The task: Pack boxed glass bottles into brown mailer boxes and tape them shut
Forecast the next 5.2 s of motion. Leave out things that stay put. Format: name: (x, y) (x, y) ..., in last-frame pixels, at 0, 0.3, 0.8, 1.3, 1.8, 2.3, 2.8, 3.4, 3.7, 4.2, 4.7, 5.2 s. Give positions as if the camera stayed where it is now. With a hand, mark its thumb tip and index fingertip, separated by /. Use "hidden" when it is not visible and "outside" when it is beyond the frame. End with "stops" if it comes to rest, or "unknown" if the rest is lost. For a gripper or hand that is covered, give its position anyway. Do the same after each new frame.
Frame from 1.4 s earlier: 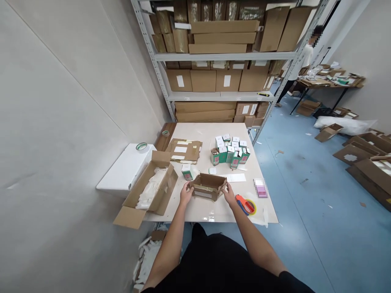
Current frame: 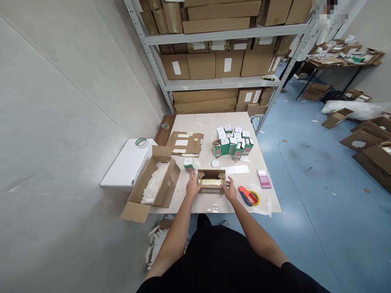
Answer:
small brown mailer box: (211, 181) (211, 182) (210, 182) (211, 182) (212, 182) (213, 183) (217, 183) (214, 185) (220, 184) stops
orange and blue tape dispenser: (249, 196) (249, 196) (249, 196) (249, 196) (249, 194) (249, 195) (247, 181) (234, 171) (235, 173) (226, 185) stops
left hand: (200, 184)/(195, 169) (200, 183)/(201, 174) (208, 189)/(201, 176) (209, 189)/(200, 177) (209, 186)/(200, 176) (209, 187)/(200, 177) (213, 187)/(205, 176) (212, 189)/(204, 179) (218, 189)/(211, 179) (216, 189)/(210, 179) unknown
right hand: (222, 184)/(227, 178) (222, 185)/(227, 175) (220, 184)/(220, 178) (226, 183)/(227, 174) (246, 195)/(246, 196) (243, 199)/(244, 198) (245, 187)/(245, 183) (234, 179)/(235, 176) (234, 180)/(237, 178) (226, 191)/(229, 190) stops

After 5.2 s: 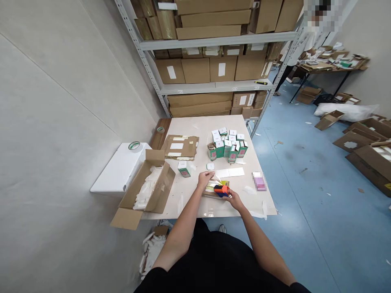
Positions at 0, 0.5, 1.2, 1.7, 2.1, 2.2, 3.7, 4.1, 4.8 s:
orange and blue tape dispenser: (222, 190) (221, 189) (218, 188) (216, 186) (214, 186) (214, 186) (246, 189) (250, 190) (244, 193)
left hand: (215, 172)/(214, 174) (214, 177)/(209, 167) (199, 177)/(195, 175) (198, 183)/(194, 183) (201, 183)/(198, 183) (201, 184)/(199, 183) (209, 200)/(210, 184) (211, 198)/(210, 183) (213, 199)/(210, 181)
right hand: (223, 197)/(225, 195) (223, 196)/(223, 194) (222, 189)/(221, 184) (218, 186)/(218, 183) (216, 185)/(217, 183) (216, 185)/(217, 183) (246, 189)/(252, 188) (247, 189)/(253, 188) (238, 191)/(238, 192)

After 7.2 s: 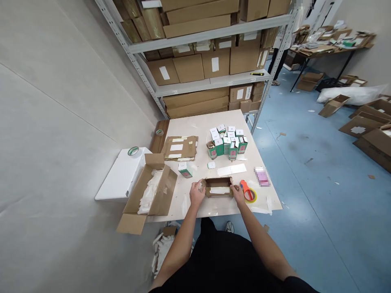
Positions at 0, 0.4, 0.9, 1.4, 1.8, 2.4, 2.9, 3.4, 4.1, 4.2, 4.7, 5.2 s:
small brown mailer box: (218, 188) (218, 187) (218, 191) (220, 195) (215, 191) (186, 205) (173, 221) (171, 227) (187, 208) (192, 202) (212, 185) (211, 189)
bunch of white padding strips: hidden hidden hidden hidden hidden hidden hidden hidden (154, 184) (167, 177) (212, 188) (213, 188)
left hand: (204, 189)/(202, 180) (211, 190)/(210, 193) (215, 204)/(212, 195) (210, 200)/(211, 201) (205, 202)/(206, 203) (183, 217)/(184, 218) (172, 233)/(173, 233) (170, 236)/(171, 236) (183, 219)/(185, 219) (187, 213)/(188, 213) (205, 193)/(206, 193) (197, 193)/(191, 187)
right hand: (231, 186)/(234, 186) (232, 185)/(233, 186) (229, 186)/(231, 189) (236, 191)/(241, 187) (231, 187)/(225, 176) (197, 189)/(196, 178) (154, 203)/(149, 196) (158, 204)/(155, 203) (167, 182)/(169, 181) (181, 177)/(181, 176) (219, 184)/(217, 180) (222, 189)/(224, 181)

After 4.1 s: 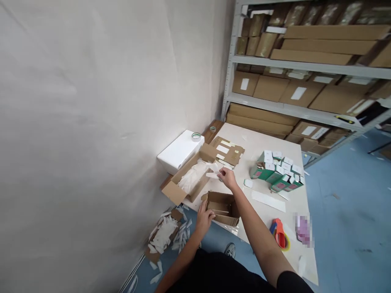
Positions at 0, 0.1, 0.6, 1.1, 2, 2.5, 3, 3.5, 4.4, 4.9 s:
small brown mailer box: (222, 208) (228, 206) (252, 202) (247, 205) (241, 196) (242, 198) (242, 198) (242, 198) (244, 199) (245, 202)
green and white bottle carton: (226, 173) (226, 173) (226, 173) (226, 173) (225, 171) (220, 173) (222, 170) (246, 185) (244, 198) (245, 201)
bunch of white padding strips: (213, 171) (228, 172) (256, 205) (251, 206) (239, 194) (243, 196) (243, 196) (243, 196) hidden hidden
left hand: (212, 215)/(213, 216) (217, 211)/(219, 212) (240, 204)/(240, 205) (229, 199)/(224, 190) (225, 176)/(225, 168) (219, 174)/(218, 170) (222, 170)/(221, 165) (233, 179)/(234, 177) (233, 198)/(239, 195) (236, 207)/(238, 200)
right hand: (219, 175)/(219, 175) (232, 177)/(232, 177) (260, 206)/(258, 200) (257, 212)/(260, 205) (245, 191)/(251, 186) (226, 172)/(224, 171) (228, 173)/(228, 173) (254, 189)/(263, 189) (254, 207)/(257, 202) (257, 213)/(260, 206)

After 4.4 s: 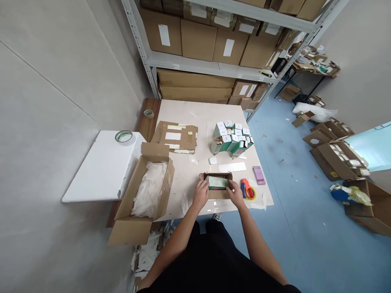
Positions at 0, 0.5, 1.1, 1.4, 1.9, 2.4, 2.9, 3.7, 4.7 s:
small brown mailer box: (218, 186) (219, 186) (224, 187) (211, 194) (178, 215) (176, 220) (175, 220) (214, 192) (216, 187)
green and white bottle carton: (217, 182) (218, 184) (219, 189) (210, 198) (180, 214) (179, 219) (177, 219) (213, 192) (213, 185)
bunch of white padding strips: hidden hidden hidden hidden hidden hidden (147, 199) (218, 175) (221, 185)
left hand: (208, 189)/(211, 182) (212, 194)/(212, 186) (215, 197)/(216, 197) (210, 209)/(210, 211) (179, 233)/(181, 236) (178, 236)/(178, 238) (177, 237)/(178, 240) (211, 203)/(211, 205) (202, 187)/(194, 179)
right hand: (228, 187)/(228, 180) (232, 190)/(231, 182) (227, 187)/(223, 180) (216, 188)/(210, 180) (167, 190)/(159, 181) (152, 210)/(136, 206) (150, 199)/(149, 200) (224, 179)/(221, 178) (230, 193)/(234, 187)

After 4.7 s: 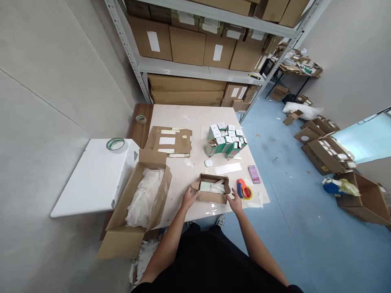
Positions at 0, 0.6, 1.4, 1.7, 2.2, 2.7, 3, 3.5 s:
small brown mailer box: (213, 189) (217, 187) (222, 185) (223, 184) (220, 184) (221, 185) (221, 185) (220, 189)
orange and blue tape dispenser: (244, 190) (244, 190) (244, 190) (244, 190) (247, 187) (245, 187) (246, 186) (242, 180)
left hand: (199, 191)/(191, 182) (214, 204)/(211, 182) (215, 190)/(211, 180) (214, 188)/(215, 175) (221, 193)/(217, 183) (221, 193)/(219, 185) (218, 193)/(220, 185) (217, 195)/(220, 189)
right hand: (227, 195)/(231, 188) (225, 194)/(227, 182) (235, 186)/(237, 183) (234, 188)/(238, 183) (242, 186)/(241, 185) (237, 192)/(239, 187) (239, 190)/(240, 187) (238, 189)/(237, 182)

